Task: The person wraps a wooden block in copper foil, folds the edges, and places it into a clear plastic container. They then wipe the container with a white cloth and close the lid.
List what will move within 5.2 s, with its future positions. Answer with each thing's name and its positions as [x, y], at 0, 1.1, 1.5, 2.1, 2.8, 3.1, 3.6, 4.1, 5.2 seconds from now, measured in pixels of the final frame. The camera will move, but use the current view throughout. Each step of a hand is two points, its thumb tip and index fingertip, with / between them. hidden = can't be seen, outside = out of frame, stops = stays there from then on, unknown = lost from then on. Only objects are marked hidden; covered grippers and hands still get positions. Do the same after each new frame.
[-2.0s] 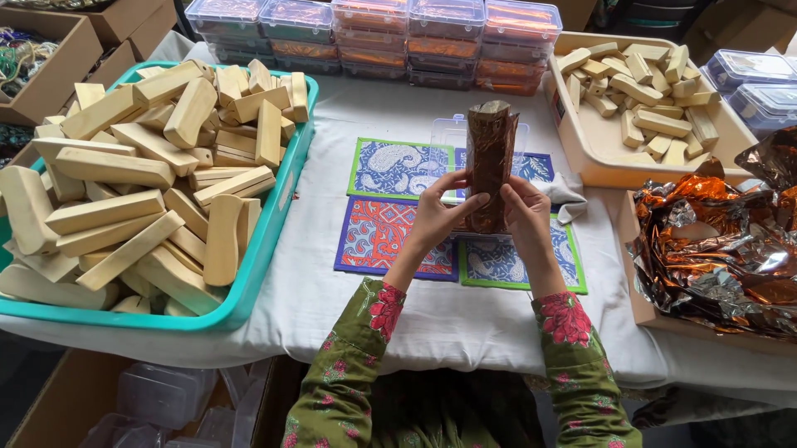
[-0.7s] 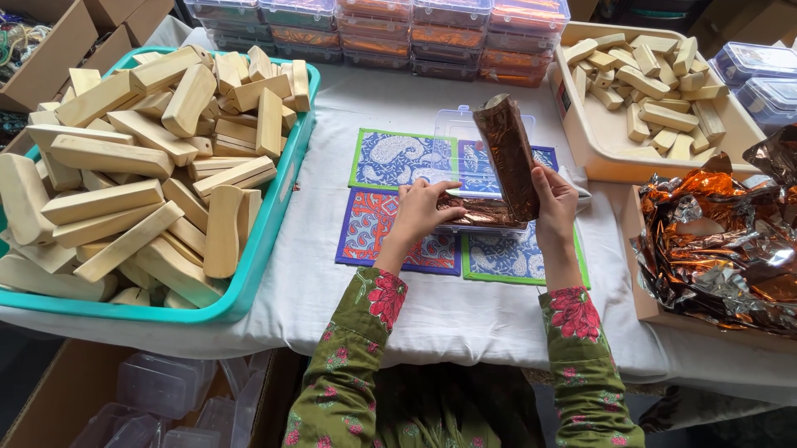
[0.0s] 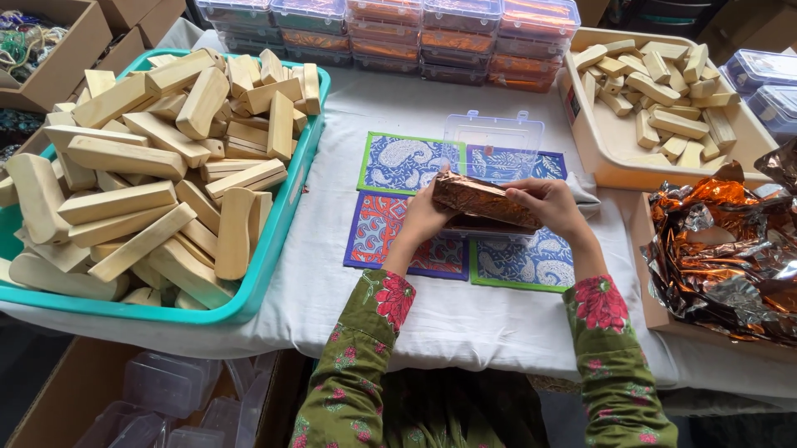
left hand: [462, 210]/[446, 162] [449, 191]/[444, 167] [449, 191]/[439, 164] [443, 196]/[455, 186] [454, 189]/[454, 182] [450, 198]/[451, 186] [445, 203]/[441, 179] [457, 181]/[429, 159] [461, 206]/[453, 187]
right hand: [509, 194]/[503, 186] [501, 181]/[499, 179] [495, 184]/[499, 183] [498, 188]/[500, 182] [505, 188]/[506, 177] [519, 196]/[512, 175] [515, 201]/[503, 166] [536, 173]/[543, 170] [514, 215]/[528, 161]

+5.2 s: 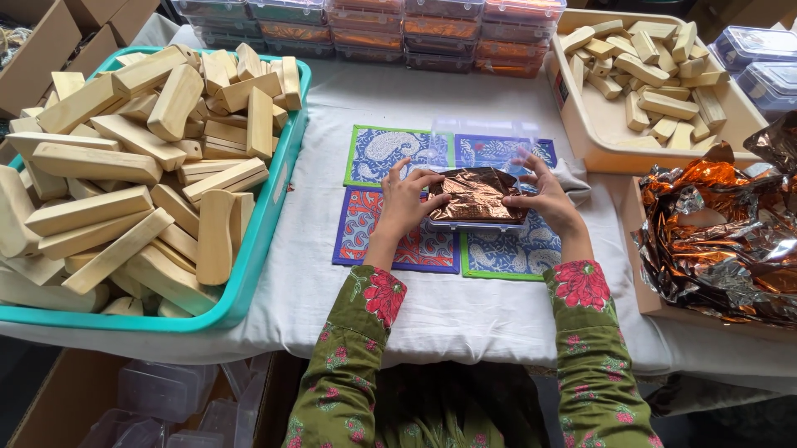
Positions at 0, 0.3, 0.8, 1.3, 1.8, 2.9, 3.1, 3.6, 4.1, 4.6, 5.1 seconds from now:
white cloth: [570, 180] [570, 180] [570, 180] [570, 180] [570, 180] [552, 180] stops
left hand: [450, 200]/[441, 180] [450, 199]/[437, 184] [429, 189]/[416, 191] [423, 176]/[413, 169] [436, 189]/[422, 173] [414, 167]/[407, 157] [417, 169]/[412, 159] [455, 205]/[445, 167] stops
right hand: [504, 206]/[517, 150] [506, 203]/[509, 167] [519, 204]/[510, 178] [529, 194]/[515, 184] [515, 205]/[511, 173] [569, 164]/[573, 161] [553, 172]/[563, 166] [497, 204]/[498, 168] [498, 244]/[485, 179] stops

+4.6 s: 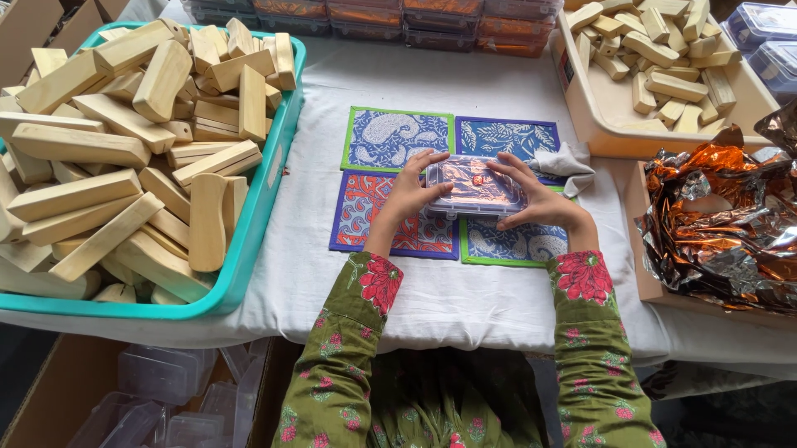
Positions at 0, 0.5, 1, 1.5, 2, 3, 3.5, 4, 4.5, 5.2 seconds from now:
white cloth: [564, 165] [564, 165] [564, 165] [564, 165] [564, 165] [495, 179] [480, 187] stops
left hand: [454, 188]/[449, 154] [454, 187]/[449, 153] [454, 186]/[450, 154] [454, 186]/[448, 154] [452, 177]/[439, 145] [482, 184]/[471, 173] [464, 177]/[451, 167] [457, 188]/[454, 173] [452, 185]/[450, 170] [451, 186]/[445, 172]
right hand: [501, 235]/[485, 165] [500, 234]/[485, 165] [499, 238]/[486, 166] [498, 236]/[486, 170] [558, 156]/[569, 139] [527, 159]/[522, 146] [485, 197]/[499, 150] [475, 198]/[487, 151] [480, 208]/[483, 174] [544, 158]/[558, 139]

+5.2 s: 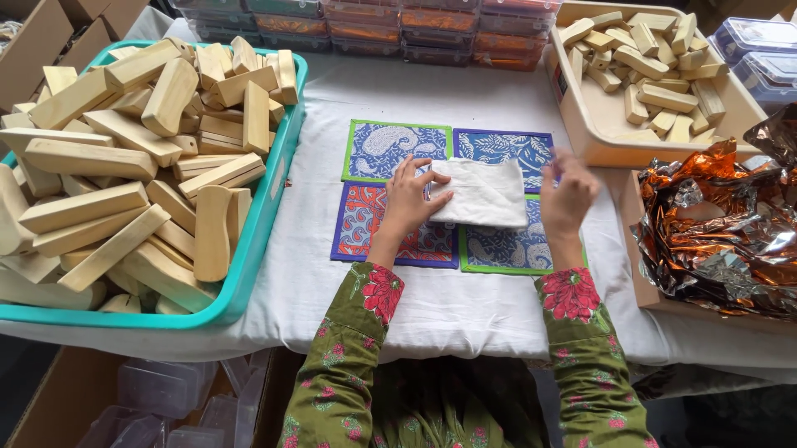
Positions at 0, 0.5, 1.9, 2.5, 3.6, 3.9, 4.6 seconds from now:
clear plastic container with hinged lid: [477, 203] [473, 201] [471, 194] [474, 198] [487, 196] [499, 195] [477, 185]
white cloth: [478, 193] [473, 193] [485, 171] [515, 169] [536, 162] [541, 186] [461, 172]
left hand: [450, 196]/[444, 182] [425, 168]/[420, 153] [442, 177]/[426, 173] [438, 167]/[446, 163] [473, 196]/[456, 172] [479, 213]/[472, 172] [424, 163]/[443, 165]
right hand: [540, 168]/[553, 150] [439, 196]/[441, 165] [486, 177]/[498, 153] [528, 157]/[510, 164] [541, 161]/[542, 153] [573, 168]/[543, 157] [450, 191]/[460, 156]

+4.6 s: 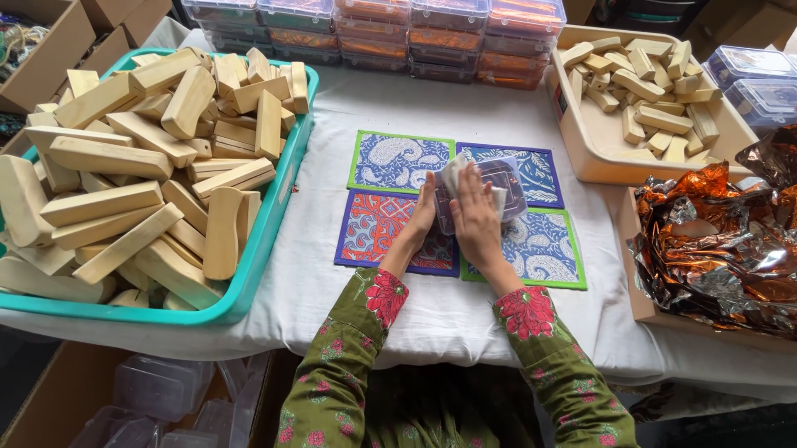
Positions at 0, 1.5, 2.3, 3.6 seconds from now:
clear plastic container with hinged lid: [481, 195] [507, 201] [475, 191] [481, 203]
white cloth: [466, 182] [466, 190] [529, 184] [460, 182]
left hand: [430, 173]/[448, 176] [469, 221]/[467, 195] [461, 195]/[449, 177] [434, 175]/[445, 183]
right hand: [455, 200]/[465, 166] [465, 194]/[456, 180] [546, 176]/[540, 166] [471, 195]/[468, 183]

